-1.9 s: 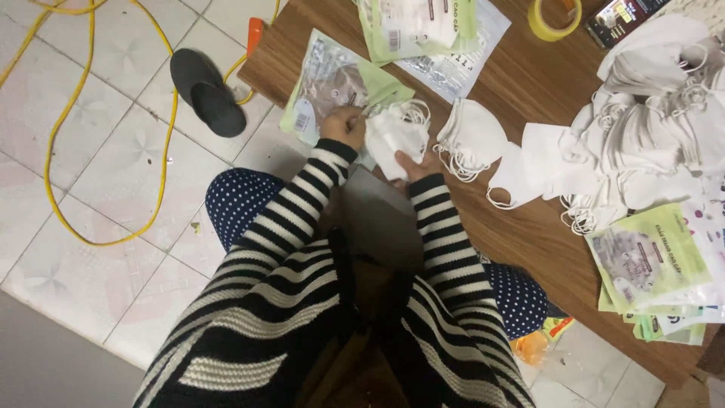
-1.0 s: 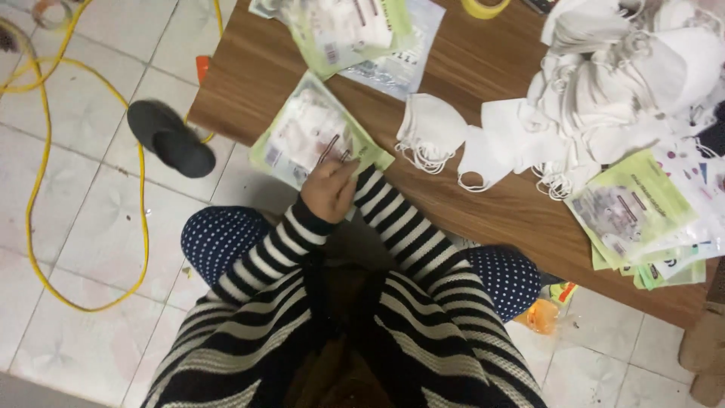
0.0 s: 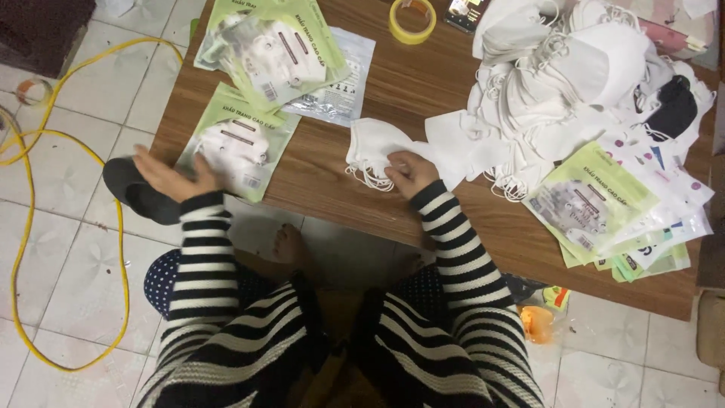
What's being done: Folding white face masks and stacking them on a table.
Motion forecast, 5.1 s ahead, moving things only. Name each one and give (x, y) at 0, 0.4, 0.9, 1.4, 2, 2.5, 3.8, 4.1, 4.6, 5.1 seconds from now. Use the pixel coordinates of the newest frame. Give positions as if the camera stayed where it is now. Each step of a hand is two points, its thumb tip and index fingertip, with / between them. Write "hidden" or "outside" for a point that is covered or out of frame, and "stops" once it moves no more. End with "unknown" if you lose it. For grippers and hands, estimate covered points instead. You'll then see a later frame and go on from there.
white mask with ear cutouts: (444, 164) (417, 181) (430, 167) stops
left hand: (200, 152)/(141, 146) (355, 171)/(333, 139) (405, 152)/(395, 121) (405, 143)/(398, 115) stops
right hand: (387, 171)/(391, 157) (413, 138)/(410, 128) (444, 85)/(452, 50) (463, 49)/(463, 8) (471, 49)/(473, 12) (469, 47)/(471, 12) (462, 47)/(461, 19) (463, 48)/(471, 12) (461, 48)/(459, 23) (463, 47)/(466, 18)

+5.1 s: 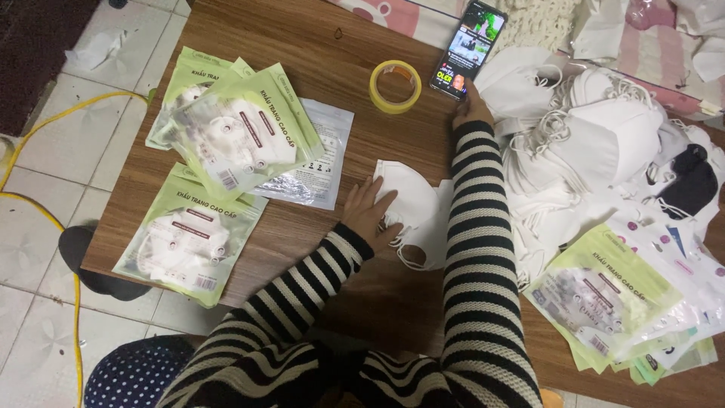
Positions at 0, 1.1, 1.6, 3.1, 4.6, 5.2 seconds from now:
small stack of white masks: (404, 198) (404, 198) (404, 198) (367, 253) (353, 237) (361, 252)
left hand: (401, 223)/(395, 190) (399, 225)/(394, 193) (403, 226)/(397, 195) (350, 266)/(339, 239) (303, 224)/(315, 218) (297, 224)/(304, 213)
right hand: (464, 109)/(466, 78) (475, 96)/(484, 58) (416, 216)/(414, 197) (387, 255)/(397, 232) (375, 248)/(397, 215) (390, 231)/(401, 226)

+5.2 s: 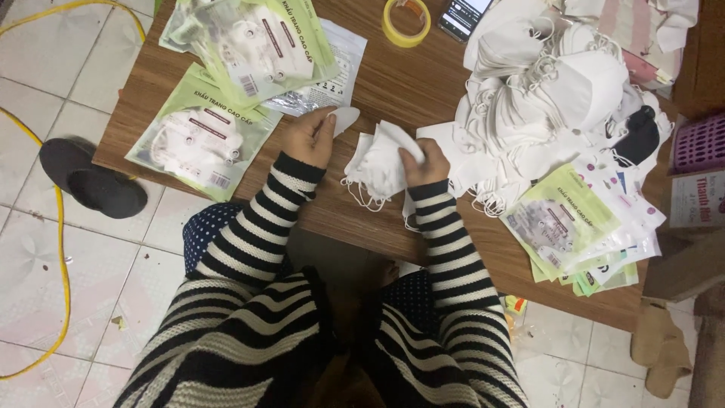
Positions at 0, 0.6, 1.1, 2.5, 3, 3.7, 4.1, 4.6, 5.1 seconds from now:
small stack of white masks: (372, 168) (366, 172) (369, 166) (345, 133) (336, 133) (333, 136) (329, 132) (344, 147) (361, 162)
left hand: (332, 114)/(336, 107) (354, 131)/(364, 130) (353, 136)/(362, 139) (324, 110)/(328, 100) (321, 103)/(322, 96) (314, 105)/(313, 99) (313, 101)/(311, 94) (339, 127)/(345, 119) (356, 137)/(365, 128)
right hand: (401, 148)/(412, 144) (385, 154)/(394, 151) (397, 143)/(397, 143) (371, 168)/(391, 140) (375, 170)/(388, 149) (383, 166)/(389, 159) (416, 142)/(426, 130) (376, 165)/(382, 150) (358, 156)/(374, 155)

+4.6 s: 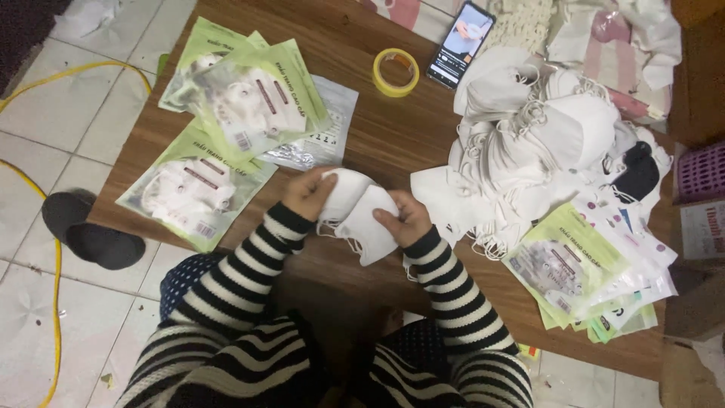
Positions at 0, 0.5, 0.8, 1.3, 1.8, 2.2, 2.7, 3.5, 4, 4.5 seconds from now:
small stack of white masks: (343, 196) (356, 212) (355, 198) (337, 191) (326, 167) (359, 209) (342, 186) (348, 201) (364, 217) (348, 190)
left hand: (337, 180)/(343, 172) (354, 190)/(362, 180) (344, 177)/(343, 161) (310, 172)/(327, 166) (330, 170)/(331, 159) (356, 181)/(352, 175) (328, 167)/(330, 163) (342, 173)/(345, 173) (361, 193)/(361, 189) (334, 171)/(336, 165)
right hand: (374, 213)/(379, 199) (356, 206)/(372, 204) (375, 192)/(383, 189) (377, 210)/(394, 185) (418, 186)/(432, 180) (384, 192)/(388, 188) (378, 203)/(396, 180) (390, 205)/(397, 203) (375, 206)/(380, 206) (389, 198)/(406, 178)

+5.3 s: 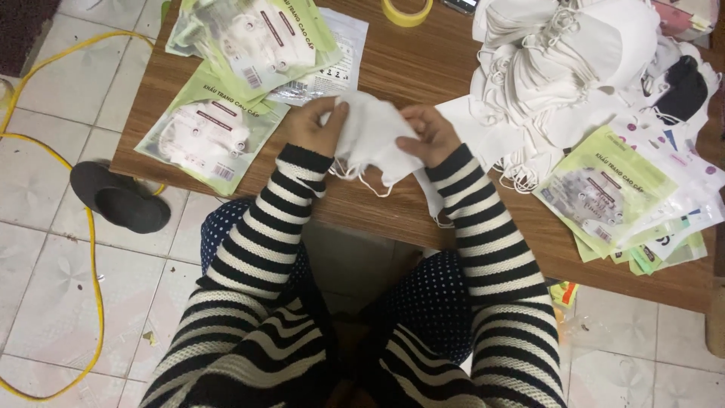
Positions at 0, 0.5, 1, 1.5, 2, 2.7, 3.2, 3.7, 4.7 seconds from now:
small stack of white masks: (360, 133) (372, 149) (364, 133) (364, 128) (374, 140) (391, 159) (393, 164) (373, 149) (375, 147)
white mask with ear cutouts: (431, 195) (431, 195) (431, 195) (449, 187) (448, 165) hidden hidden hidden hidden
white face mask: (462, 119) (462, 119) (462, 119) (462, 119) (462, 119) (458, 114) (447, 125) (442, 141) (418, 203)
left hand: (343, 104)/(342, 103) (358, 116)/(356, 116) (348, 110)/(347, 106) (351, 108)/(351, 106) (366, 117)/(365, 113) (375, 130)/(376, 123) (373, 129)/(385, 124) (358, 131)/(372, 129) (358, 126)/(371, 120)
right hand: (395, 140)/(401, 110) (378, 146)/(387, 117) (430, 172)/(439, 149) (434, 160)/(435, 154) (421, 142)/(426, 138) (445, 128)/(450, 123) (467, 146)/(467, 136) (454, 132)/(454, 124) (418, 185)/(426, 167)

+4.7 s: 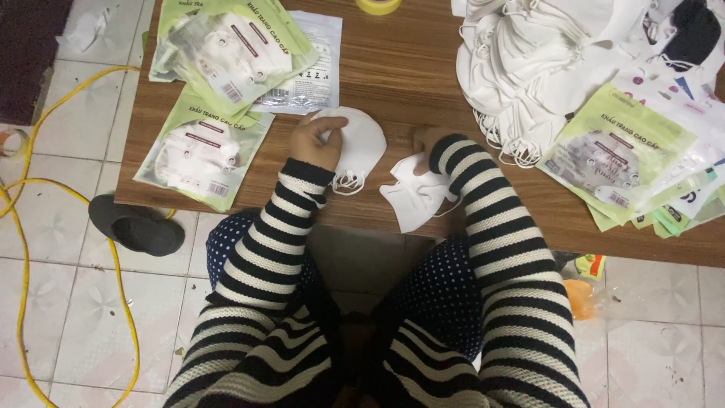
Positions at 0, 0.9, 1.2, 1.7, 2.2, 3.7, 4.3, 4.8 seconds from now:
small stack of white masks: (356, 145) (359, 150) (353, 150) (372, 167) (366, 155) (342, 135) stops
white face mask: (417, 193) (425, 111) (409, 129) (387, 160) (392, 154) (426, 114) (431, 117) (427, 108)
left hand: (335, 127)/(346, 119) (340, 135)/(346, 123) (346, 127)/(346, 128) (361, 134)/(364, 140) (347, 121)/(353, 118) (286, 92)/(300, 102) (289, 93)/(300, 104) (304, 99)/(314, 96)
right hand: (413, 175)/(421, 155) (446, 96)/(451, 91) (427, 106)/(431, 90) (389, 137)/(392, 130) (400, 124)/(400, 119) (444, 97)/(438, 105) (438, 118)/(444, 102) (437, 103)/(436, 94)

